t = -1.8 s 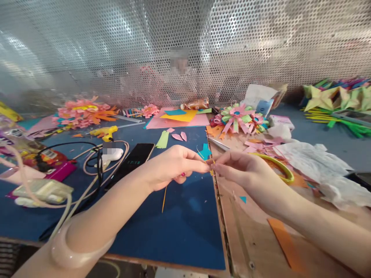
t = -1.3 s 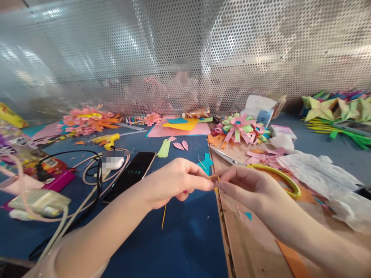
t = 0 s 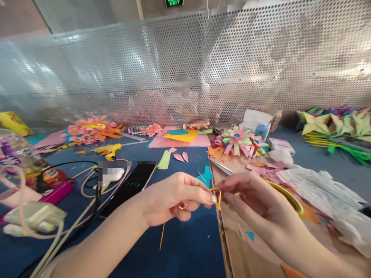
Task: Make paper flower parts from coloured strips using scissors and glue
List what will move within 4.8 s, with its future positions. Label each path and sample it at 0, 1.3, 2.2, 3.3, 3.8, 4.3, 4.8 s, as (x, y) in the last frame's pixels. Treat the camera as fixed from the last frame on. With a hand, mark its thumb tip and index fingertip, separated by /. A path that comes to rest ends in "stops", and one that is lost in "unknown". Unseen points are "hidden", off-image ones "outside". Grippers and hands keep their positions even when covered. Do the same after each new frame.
narrow folded yellow paper strip: (219, 198) (221, 188) stops
left hand: (216, 202)/(212, 205) (224, 190)/(213, 194) (219, 188)/(212, 193) (223, 192)/(214, 195) stops

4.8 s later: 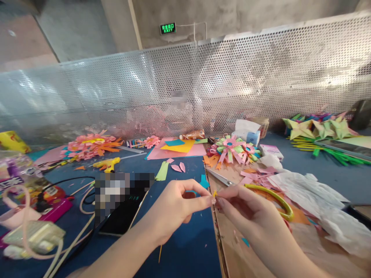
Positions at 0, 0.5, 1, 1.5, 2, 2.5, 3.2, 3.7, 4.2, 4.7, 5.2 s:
narrow folded yellow paper strip: (214, 195) (214, 195) (214, 194) (214, 194) (214, 194) (214, 195) (227, 213) (246, 273) outside outside hidden
left hand: (214, 198)/(208, 204) (214, 198)/(208, 202) (214, 197)/(207, 200) (214, 196)/(207, 200) (214, 197)/(208, 201) (214, 198)/(207, 202) (219, 217)/(221, 219) (233, 263)/(251, 260) (238, 275)/(257, 275) outside unknown
right hand: (218, 201)/(216, 204) (218, 201)/(215, 204) (218, 199)/(213, 200) (219, 200)/(215, 202) (218, 200)/(215, 203) (218, 199)/(213, 201) (236, 223)/(228, 219) unknown

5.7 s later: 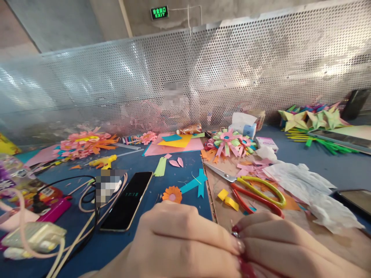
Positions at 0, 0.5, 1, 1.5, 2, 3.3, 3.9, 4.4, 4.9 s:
narrow folded yellow paper strip: hidden hidden hidden hidden hidden (227, 211) (211, 187) (211, 185) (209, 185)
left hand: (216, 260)/(230, 258) (222, 270)/(239, 272) (222, 273)/(238, 274) (228, 274)/(241, 271) outside/(252, 269) (218, 215)/(221, 218) (212, 188)/(209, 190) (214, 189)/(213, 195) (211, 189)/(209, 196)
right hand: outside/(232, 255) (264, 274)/(230, 248) (261, 272)/(231, 254) (262, 277)/(230, 251) (247, 266)/(228, 248) (238, 217)/(225, 209) (219, 199)/(218, 209) (217, 198)/(218, 210) (216, 200)/(213, 207)

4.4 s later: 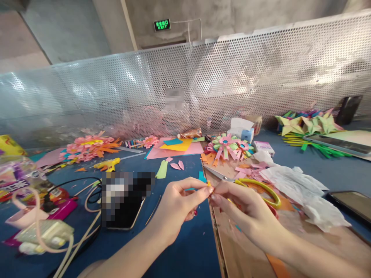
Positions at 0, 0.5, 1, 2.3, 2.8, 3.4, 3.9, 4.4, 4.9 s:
narrow folded yellow paper strip: (209, 185) (208, 185) (206, 183) (218, 195) (224, 203) (225, 203) (221, 204) (214, 195) (214, 196)
left hand: (212, 187)/(211, 194) (209, 187)/(208, 195) (209, 185)/(208, 194) (221, 198)/(220, 208) (226, 207)/(227, 213) (226, 205)/(225, 212) (222, 201)/(222, 208) (215, 198)/(215, 203) (215, 198)/(214, 204)
right hand: (215, 196)/(215, 207) (214, 198)/(211, 205) (208, 199)/(204, 201) (222, 184)/(214, 181) (225, 197)/(219, 198) (223, 197)/(222, 199) (216, 194)/(220, 200) (215, 185)/(217, 194) (213, 188)/(217, 199)

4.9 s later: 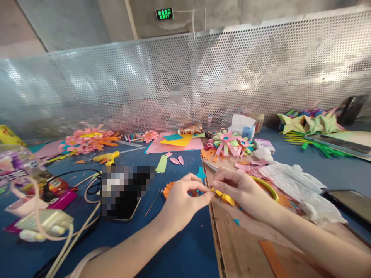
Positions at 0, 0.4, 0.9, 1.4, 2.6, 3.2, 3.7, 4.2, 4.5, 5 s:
narrow folded yellow paper strip: (213, 191) (213, 192) (217, 187) (210, 184) (209, 186) (209, 184) (210, 187) (208, 188) stops
left hand: (214, 192)/(213, 198) (214, 194)/(214, 199) (209, 178)/(218, 203) (209, 180)/(214, 192) (207, 180)/(209, 184) (208, 178)/(210, 180) (209, 181)/(211, 179) (207, 182)/(208, 180) (203, 175)/(207, 178) (207, 178)/(208, 180)
right hand: (212, 183)/(216, 193) (213, 186)/(216, 194) (236, 198)/(220, 195) (227, 194)/(213, 187) (207, 193)/(211, 206) (208, 191)/(213, 206) (208, 194)/(212, 210) (207, 194)/(210, 211) (208, 193)/(213, 208) (207, 192)/(208, 207)

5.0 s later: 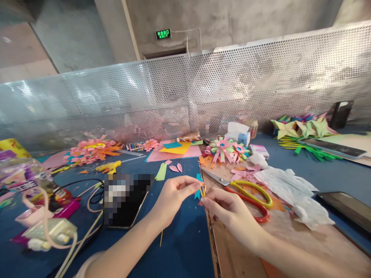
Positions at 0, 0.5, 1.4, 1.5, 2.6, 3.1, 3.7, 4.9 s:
narrow folded yellow paper strip: (203, 191) (204, 189) (161, 200) (160, 204) (173, 194) (175, 197) (176, 198) (185, 178)
left hand: (201, 184)/(203, 186) (200, 181)/(204, 184) (159, 200)/(155, 196) (159, 205)/(154, 202) (176, 199)/(176, 198) (174, 202)/(177, 200) (173, 204)/(175, 201) (184, 178)/(184, 177)
right hand: (202, 197)/(204, 212) (202, 195)/(206, 210) (167, 182)/(169, 181) (166, 184)/(168, 181) (182, 200)/(172, 199) (182, 196)/(177, 195) (184, 193)/(182, 196) (187, 178)/(189, 180)

